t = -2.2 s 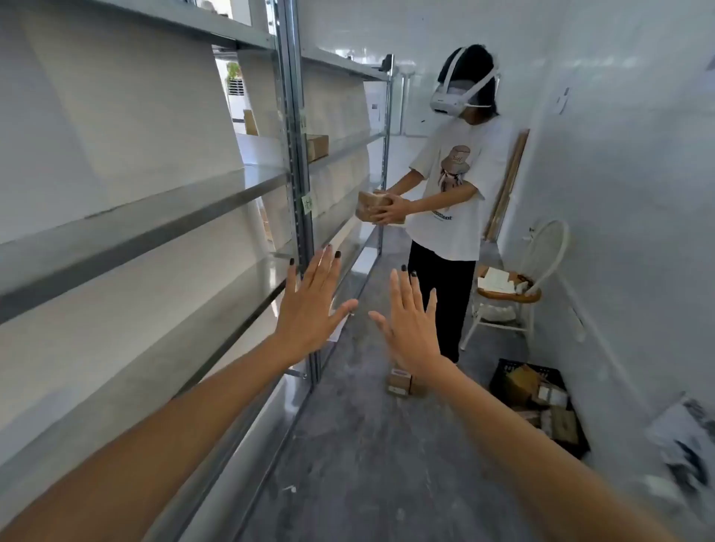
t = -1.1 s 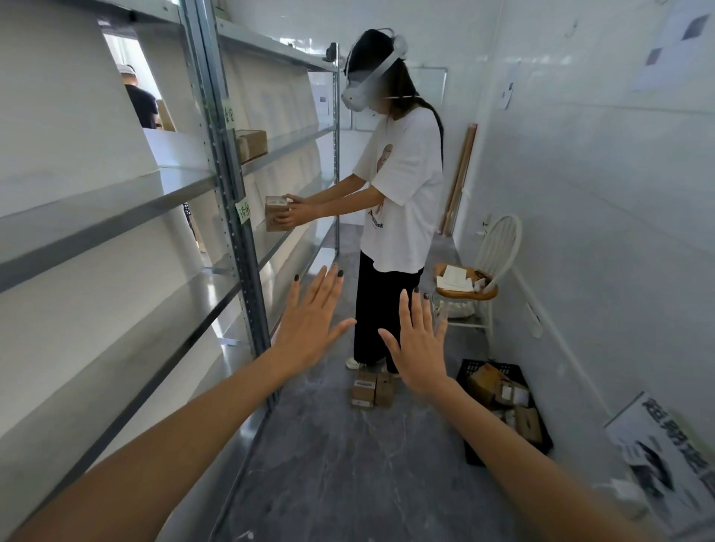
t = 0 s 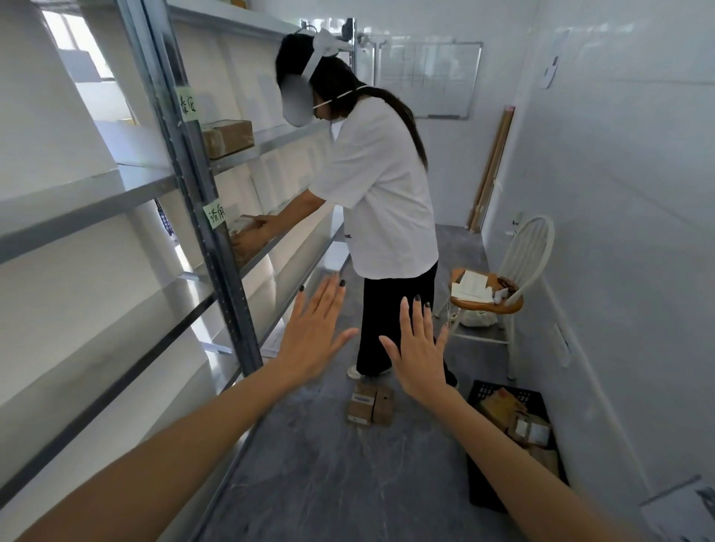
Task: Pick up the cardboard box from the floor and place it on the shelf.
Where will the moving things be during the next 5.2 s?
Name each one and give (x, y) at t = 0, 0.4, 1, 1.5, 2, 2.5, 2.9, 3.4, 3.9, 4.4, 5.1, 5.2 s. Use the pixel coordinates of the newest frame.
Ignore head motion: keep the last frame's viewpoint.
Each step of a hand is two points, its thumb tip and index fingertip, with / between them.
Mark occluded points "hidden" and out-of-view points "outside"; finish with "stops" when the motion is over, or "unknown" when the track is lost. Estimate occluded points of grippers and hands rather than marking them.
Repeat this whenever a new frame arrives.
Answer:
cardboard box with white tape and green note: (361, 405) (361, 405) (361, 405) (361, 405) (361, 405) (361, 405) (361, 405) (361, 405) (364, 401) (367, 366) (353, 290) (350, 278)
left hand: (356, 326)/(340, 281) (359, 301)/(345, 263) (351, 271)/(336, 238) (365, 254)/(351, 226) (360, 257)/(348, 234) (345, 272)/(334, 256) (334, 278)/(321, 266) (334, 341)/(324, 336) (356, 398)/(354, 398) (353, 365)/(358, 364) (338, 289)/(343, 288) (336, 276)/(340, 276)
right hand: (383, 333)/(406, 299) (382, 314)/(404, 284) (370, 287)/(390, 262) (383, 273)/(397, 253) (381, 279)/(394, 257) (377, 302)/(389, 291) (378, 329)/(387, 323) (372, 385)/(371, 387) (368, 402)/(375, 395) (377, 367)/(378, 359) (369, 298)/(365, 283) (367, 287)/(364, 270)

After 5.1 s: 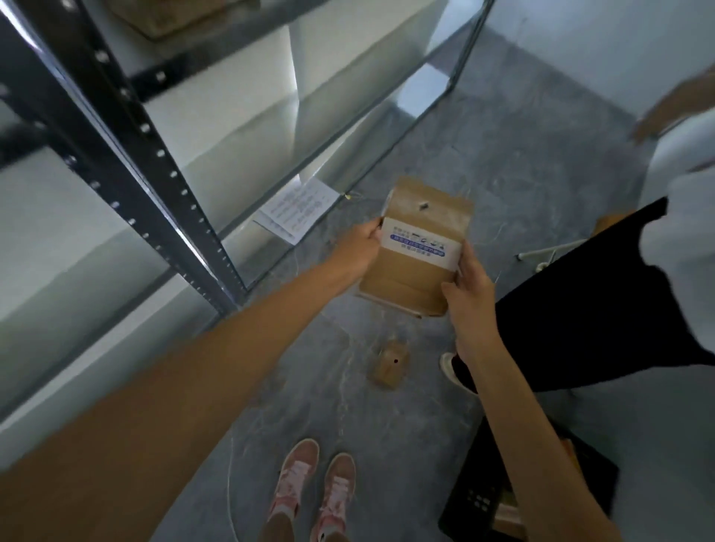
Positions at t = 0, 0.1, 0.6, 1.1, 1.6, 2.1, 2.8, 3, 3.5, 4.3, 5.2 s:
cardboard box with white tape and green note: (417, 247) (426, 224) hidden hidden hidden hidden hidden hidden hidden hidden hidden
left hand: (381, 228)/(395, 224) (386, 199)/(399, 196) unknown
right hand: (447, 288)/(456, 239) (460, 275)/(476, 215) unknown

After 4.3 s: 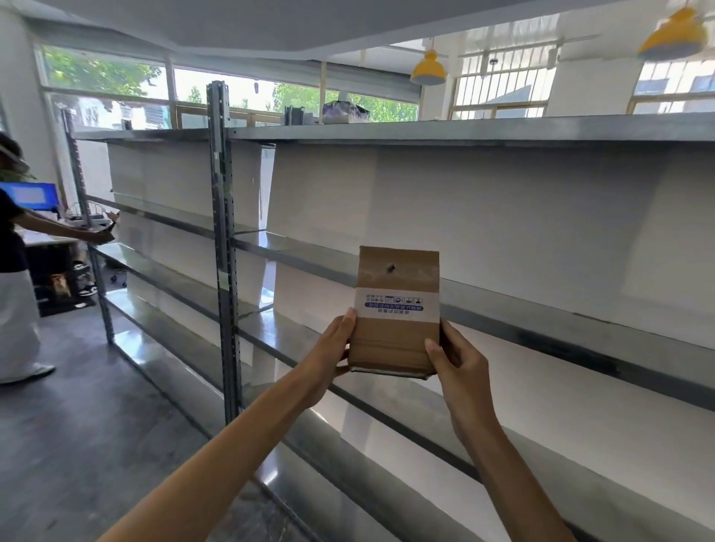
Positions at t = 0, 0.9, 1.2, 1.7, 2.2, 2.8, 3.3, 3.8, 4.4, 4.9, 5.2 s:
cardboard box with white tape and green note: (395, 312) (421, 278) (419, 274) (413, 247) (407, 244) (432, 236) (440, 241) (443, 236) (453, 243) (447, 246) (453, 252)
left hand: (352, 309)/(362, 318) (392, 271)/(398, 279) (389, 268)/(393, 275) (386, 242)/(396, 249) (388, 249)/(397, 254) (419, 246)/(418, 237) (431, 255)/(437, 244) (416, 236)/(437, 242) (422, 247)/(429, 242) (423, 254)/(428, 240) (430, 262)/(428, 241)
right hand: (424, 335)/(437, 310) (441, 298)/(448, 283) (442, 291)/(449, 276) (429, 261)/(441, 248) (397, 258)/(425, 235) (406, 253)/(452, 228) (442, 261)/(468, 240) (430, 259)/(449, 238) (453, 265)/(475, 253) (456, 263)/(471, 254) (452, 281)/(469, 275)

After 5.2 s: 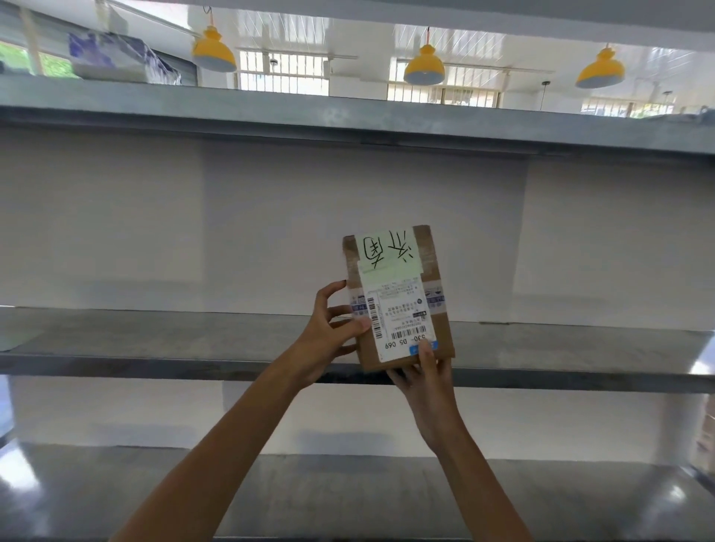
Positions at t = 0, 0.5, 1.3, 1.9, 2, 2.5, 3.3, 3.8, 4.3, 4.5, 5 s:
cardboard box with white tape and green note: (398, 297) (386, 307) (376, 299) (377, 294) (376, 294) (370, 289) (279, 298) (132, 330) outside outside outside
left hand: (372, 321)/(350, 284) (349, 301)/(327, 283) (336, 305)/(315, 289) (343, 312)/(307, 277) (345, 319)/(299, 265) (333, 322)/(322, 294) (246, 303)/(254, 295) (73, 336)/(87, 320) outside outside outside
right hand: (418, 345)/(421, 324) (430, 328)/(435, 303) (420, 326)/(419, 297) (400, 318)/(416, 300) (404, 314)/(420, 297) (402, 271)/(406, 259) (322, 283)/(329, 248) (179, 320)/(191, 271) outside outside outside

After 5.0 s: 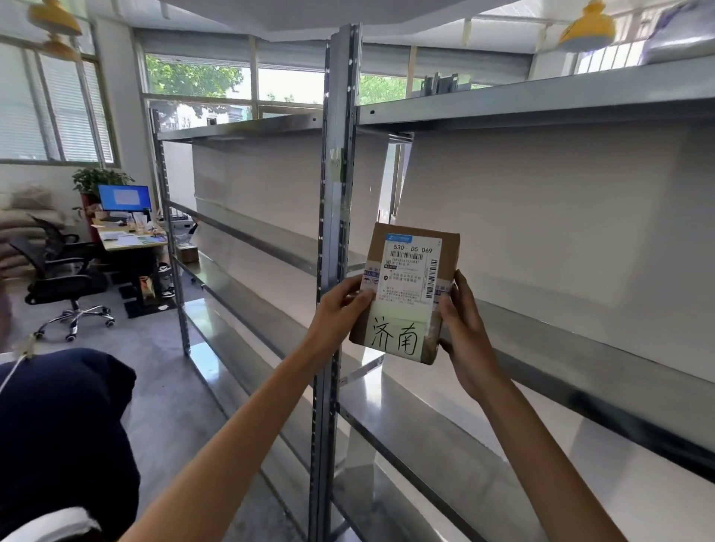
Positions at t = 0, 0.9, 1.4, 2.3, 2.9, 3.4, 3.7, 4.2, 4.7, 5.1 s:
cardboard box with white tape and green note: (406, 293) (423, 267) (422, 247) (409, 262) (400, 280) (411, 256) (402, 269) (413, 279) (408, 275) (398, 269)
left hand: (368, 290)/(376, 280) (394, 261)/(399, 250) (379, 235)/(381, 225) (351, 248)/(355, 236) (325, 263)/(337, 251) (340, 236)/(356, 229) (350, 229)/(365, 240) (372, 238)/(375, 242) (364, 235)/(368, 221) (378, 251)/(387, 224)
right hand: (439, 295)/(448, 265) (449, 262)/(456, 244) (427, 237)/(433, 221) (384, 251)/(402, 232) (371, 272)/(393, 257) (411, 245)/(405, 248) (399, 242)/(391, 246) (397, 252)/(398, 253) (394, 243)/(420, 247) (395, 248)/(423, 236)

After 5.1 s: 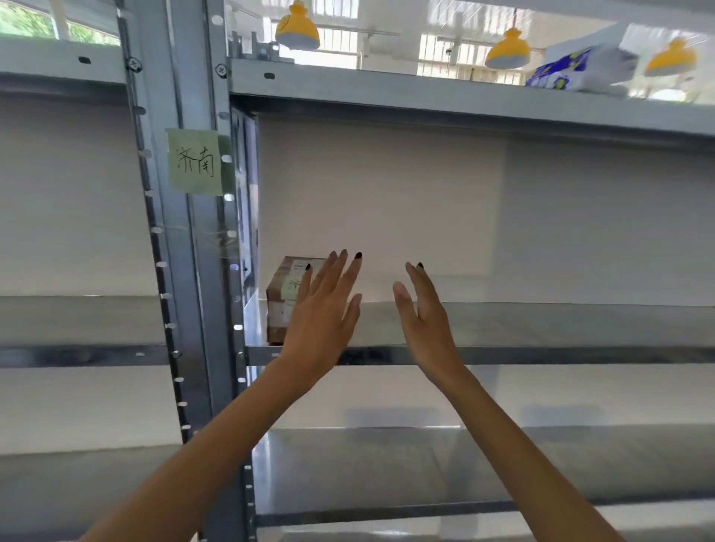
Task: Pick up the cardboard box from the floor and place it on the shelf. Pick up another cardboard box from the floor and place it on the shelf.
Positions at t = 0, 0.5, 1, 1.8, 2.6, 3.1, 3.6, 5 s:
left hand: (358, 293)/(354, 252) (595, 352)/(579, 303) outside outside outside outside outside outside
right hand: (395, 284)/(407, 258) (704, 391)/(698, 338) outside outside unknown

